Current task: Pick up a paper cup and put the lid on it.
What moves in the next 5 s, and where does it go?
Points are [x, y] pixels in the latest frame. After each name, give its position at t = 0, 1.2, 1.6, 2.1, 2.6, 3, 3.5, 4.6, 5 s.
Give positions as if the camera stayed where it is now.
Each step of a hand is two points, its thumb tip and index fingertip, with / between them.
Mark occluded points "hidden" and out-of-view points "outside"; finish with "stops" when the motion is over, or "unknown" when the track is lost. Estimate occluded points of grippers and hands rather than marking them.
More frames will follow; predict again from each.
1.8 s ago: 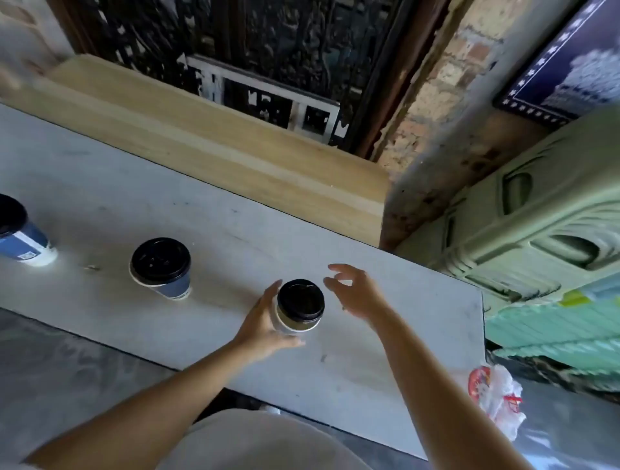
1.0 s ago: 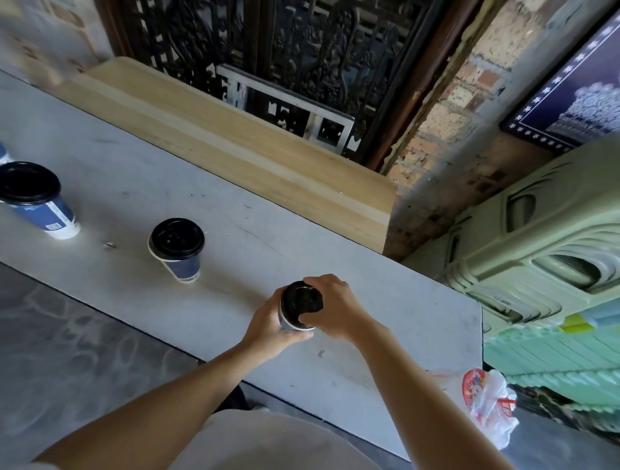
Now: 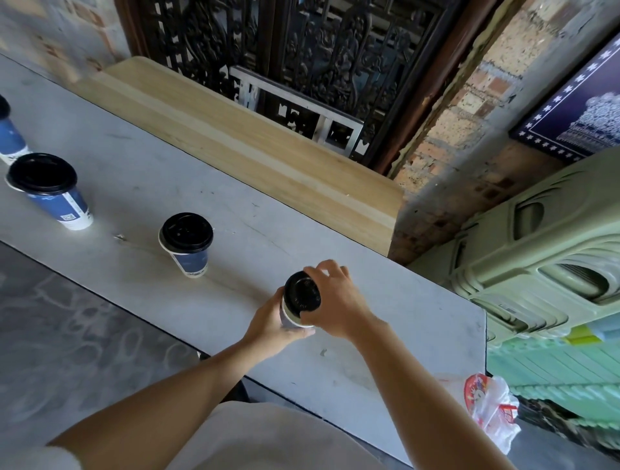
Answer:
blue and white paper cup: [290, 320] [299, 326] [295, 324] [291, 323] [294, 333] [299, 335] [305, 337] hidden hidden
black plastic cup lid: [303, 294] [301, 303] [301, 303] [300, 303] [301, 310] [302, 311] [312, 313] [306, 311] [306, 312]
left hand: [315, 332]/[302, 293] [284, 283]/[299, 287] [286, 283]/[299, 286] [282, 284]/[295, 286] [288, 284]/[287, 301] [291, 285]/[305, 291] [298, 294]/[298, 307] [297, 288]/[310, 292] [288, 300]/[298, 304]
right hand: [303, 310]/[306, 272] [328, 303]/[317, 302] [329, 303]/[317, 300] [326, 306]/[314, 301] [333, 304]/[315, 302] [331, 304]/[314, 302] [341, 307]/[324, 305] [337, 307]/[322, 302] [334, 312]/[320, 309]

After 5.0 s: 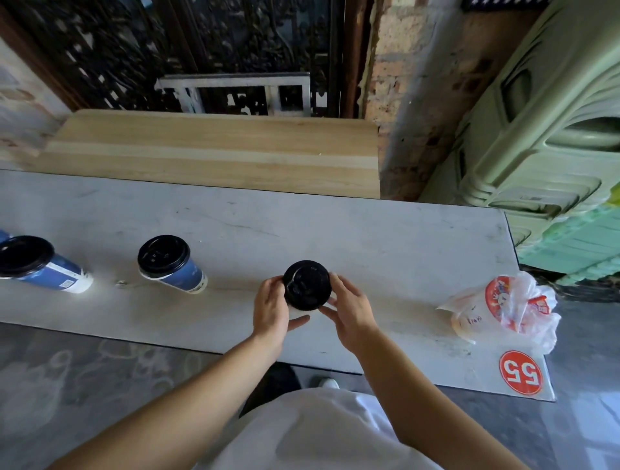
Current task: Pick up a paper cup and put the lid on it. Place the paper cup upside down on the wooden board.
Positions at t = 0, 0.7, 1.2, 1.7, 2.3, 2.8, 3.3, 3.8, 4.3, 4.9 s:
blue and white paper cup: hidden hidden [294, 302] [293, 314] [281, 291] [297, 280] [306, 171] [295, 122] [287, 124] [290, 131]
black plastic cup lid: [307, 285] [299, 284] [299, 279] [301, 288] [275, 248] [283, 239] [279, 205] [281, 182] [272, 184] [273, 189]
left hand: [279, 281]/[290, 280] [275, 269]/[284, 273] [276, 262]/[284, 269] [276, 308]/[287, 289] [272, 275]/[268, 264] [274, 295]/[263, 280] [285, 307]/[266, 295] [284, 304]/[262, 292] [284, 303]/[260, 290] [285, 297]/[264, 280]
right hand: [328, 275]/[315, 277] [320, 265]/[305, 268] [319, 262]/[303, 264] [320, 301]/[306, 286] [267, 295]/[283, 259] [281, 281]/[297, 249] [319, 188]/[269, 178] [296, 163]/[282, 151] [287, 166]/[272, 154] [289, 174]/[276, 160]

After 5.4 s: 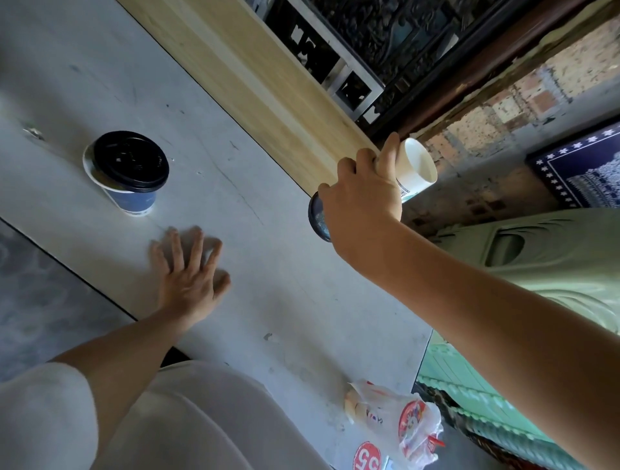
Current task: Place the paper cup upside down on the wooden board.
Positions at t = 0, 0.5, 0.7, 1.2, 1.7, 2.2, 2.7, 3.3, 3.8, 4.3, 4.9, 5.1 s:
blue and white paper cup: [382, 184] [387, 188] [386, 191] [384, 198] [386, 198] [383, 203] [375, 213] [381, 205] [305, 198] [330, 178] stops
black plastic cup lid: [318, 216] [324, 221] [324, 223] [323, 228] [327, 229] [326, 232] [320, 240] [326, 231] [282, 181] [350, 163] [345, 164] [345, 164]
right hand: [350, 219]/[341, 190] [354, 221]/[346, 195] [354, 221]/[345, 197] [351, 226]/[342, 202] [355, 230]/[345, 203] [354, 232]/[346, 207] [347, 240]/[340, 216] [357, 232]/[348, 208] [300, 217]/[311, 190] [317, 182]/[349, 173] [311, 187]/[339, 190] [300, 237]/[317, 213]

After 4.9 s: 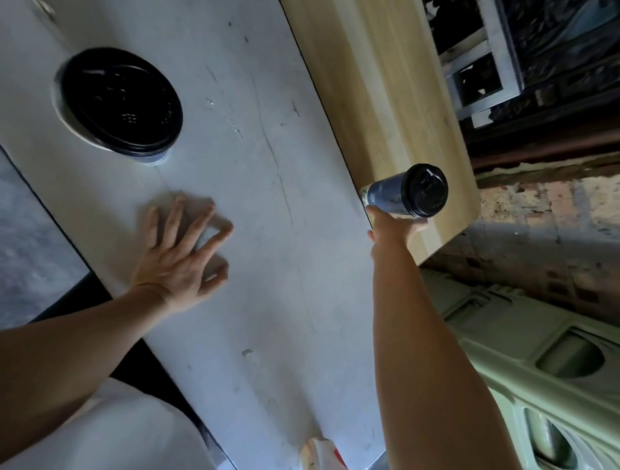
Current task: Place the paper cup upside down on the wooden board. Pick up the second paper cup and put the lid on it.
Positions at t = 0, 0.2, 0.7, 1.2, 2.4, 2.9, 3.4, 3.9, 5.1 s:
blue and white paper cup: [141, 155] [141, 155] [141, 155] [141, 155] [131, 128] [120, 110] [118, 110] [89, 123] [109, 138]
black plastic cup lid: [122, 101] [122, 101] [122, 101] [122, 101] [106, 52] [92, 92] [90, 92] [103, 109] [131, 110]
left hand: [224, 268]/[224, 225] [222, 270]/[224, 227] [158, 272]/[194, 247] [18, 124]/[66, 135] [78, 150]/[156, 117] [66, 139]/[156, 110] [58, 102]/[145, 112] [123, 45]/[135, 99] [122, 58]/[138, 90]
right hand: [368, 197]/[401, 210] [328, 255]/[360, 232] [209, 322]/[236, 278] [144, 229]/[190, 212] [66, 73]/[166, 29] [70, 126]/[134, 69] [69, 121]/[141, 70] [70, 103]/[167, 102] [140, 145]/[141, 132]

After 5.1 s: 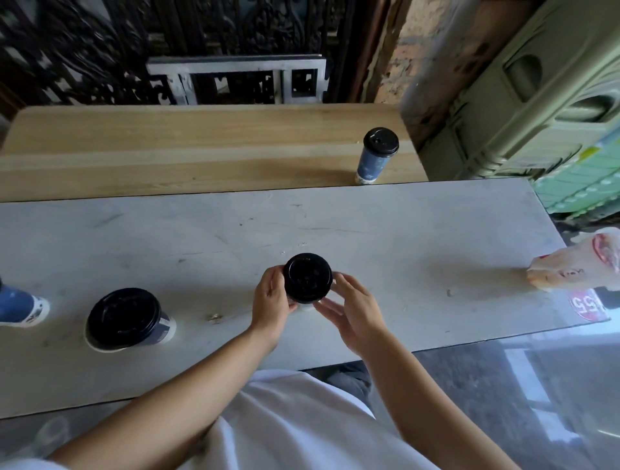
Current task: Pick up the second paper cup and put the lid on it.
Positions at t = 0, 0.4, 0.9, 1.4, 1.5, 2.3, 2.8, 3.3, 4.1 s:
blue and white paper cup: [305, 303] [300, 312] [305, 316] hidden hidden hidden [307, 316] hidden hidden
black plastic cup lid: [307, 277] [309, 287] [305, 292] [306, 296] [307, 295] [307, 292] [313, 289] [310, 296] [318, 299]
left hand: [279, 272]/[293, 273] [280, 270]/[284, 285] [279, 270]/[291, 286] [284, 263]/[294, 282] [285, 263]/[294, 282] [279, 273]/[291, 279] [284, 274]/[284, 295] [285, 267]/[288, 290] [287, 280]/[305, 282]
right hand: [329, 277]/[320, 276] [331, 278]/[315, 277] [331, 274]/[314, 276] [332, 279]/[316, 277] [332, 278]/[316, 276] [327, 270]/[315, 279] [336, 268]/[318, 282] [336, 272]/[316, 281] [339, 289]/[318, 293]

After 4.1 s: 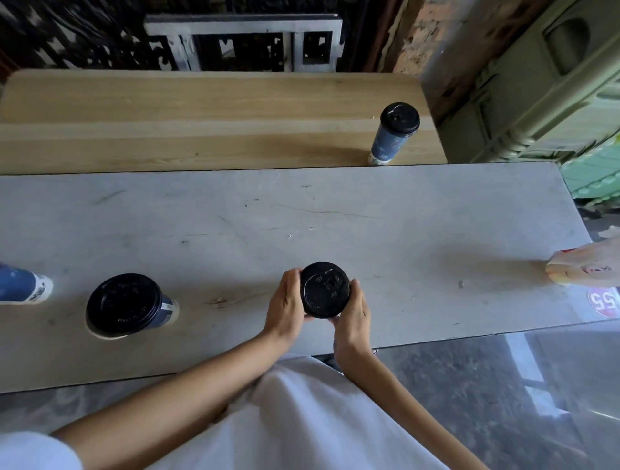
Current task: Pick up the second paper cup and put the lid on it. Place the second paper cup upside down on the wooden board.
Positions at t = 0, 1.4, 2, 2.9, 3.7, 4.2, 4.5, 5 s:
blue and white paper cup: hidden [381, 280] [383, 234] [350, 120] [353, 122] [351, 122] [353, 119] [364, 121]
black plastic cup lid: [325, 289] [345, 253] [341, 227] [335, 178] [338, 181] [336, 180] [337, 178] [346, 177]
left hand: [293, 270]/[311, 272] [346, 269]/[362, 264] [315, 296]/[285, 287] [320, 290]/[287, 286] stops
right hand: [348, 281]/[325, 285] [370, 274]/[361, 254] [382, 254]/[358, 216] [358, 141]/[327, 134] [363, 141]/[331, 134] [362, 141]/[330, 135] [365, 141]/[334, 132] [378, 143]/[346, 131]

